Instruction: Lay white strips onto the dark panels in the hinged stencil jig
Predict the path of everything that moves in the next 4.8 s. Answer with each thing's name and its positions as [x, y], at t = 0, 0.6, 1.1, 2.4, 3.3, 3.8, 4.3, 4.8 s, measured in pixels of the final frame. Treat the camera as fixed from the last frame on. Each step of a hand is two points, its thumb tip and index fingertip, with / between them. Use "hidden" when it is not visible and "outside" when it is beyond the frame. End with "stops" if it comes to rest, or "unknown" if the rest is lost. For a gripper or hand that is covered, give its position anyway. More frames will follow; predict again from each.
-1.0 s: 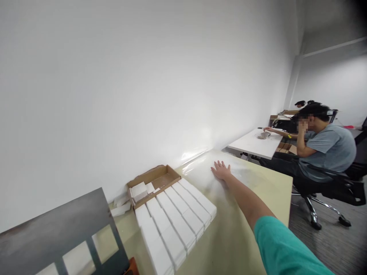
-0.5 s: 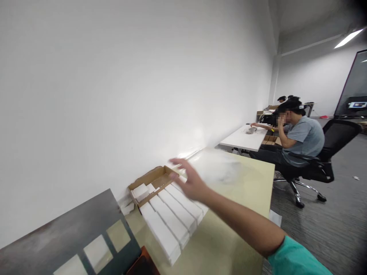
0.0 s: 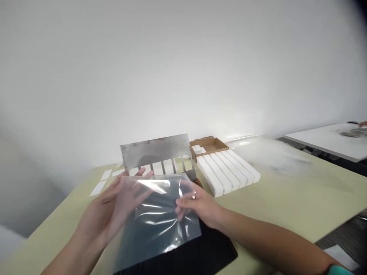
clear plastic film sheet: [159, 218] [164, 225] [160, 230] [162, 229] [172, 233] [171, 234] stops
left hand: [125, 179]/[129, 179] [133, 212]/[133, 202] [142, 261]/[150, 212] outside/[152, 214] [134, 240]/[137, 237] [135, 223]/[138, 226] [134, 220]/[136, 224] [134, 220]/[136, 224]
right hand: [176, 205]/[176, 184] [185, 210]/[190, 183] outside/[159, 251] outside/[158, 261] outside/[161, 253] [179, 273]/[167, 242] [178, 273]/[166, 241] unknown

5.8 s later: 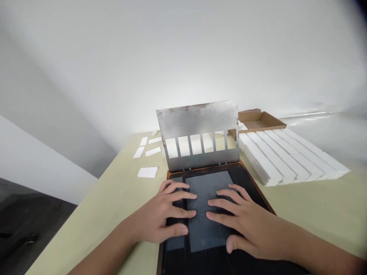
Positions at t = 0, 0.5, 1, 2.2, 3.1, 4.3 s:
clear plastic film sheet: [211, 210] [211, 209] [220, 204] [223, 209] [220, 208] [219, 205]
narrow clear film strip: hidden hidden [193, 220] [192, 216] [192, 213] [191, 185]
left hand: [187, 236]/[198, 218] [186, 236]/[198, 218] [183, 235]/[195, 218] [184, 216]/[194, 197] [184, 211]/[193, 194] [195, 266]/[214, 224]
right hand: [226, 251]/[206, 217] [224, 251]/[206, 218] [226, 246]/[211, 217] [224, 231]/[217, 211] [224, 219]/[215, 202] [225, 215]/[218, 211]

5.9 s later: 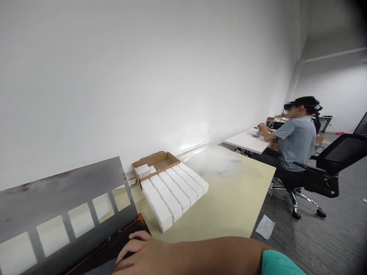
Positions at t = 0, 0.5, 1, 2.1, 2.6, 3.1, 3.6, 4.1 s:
clear plastic film sheet: hidden [101, 274] outside outside outside outside outside outside

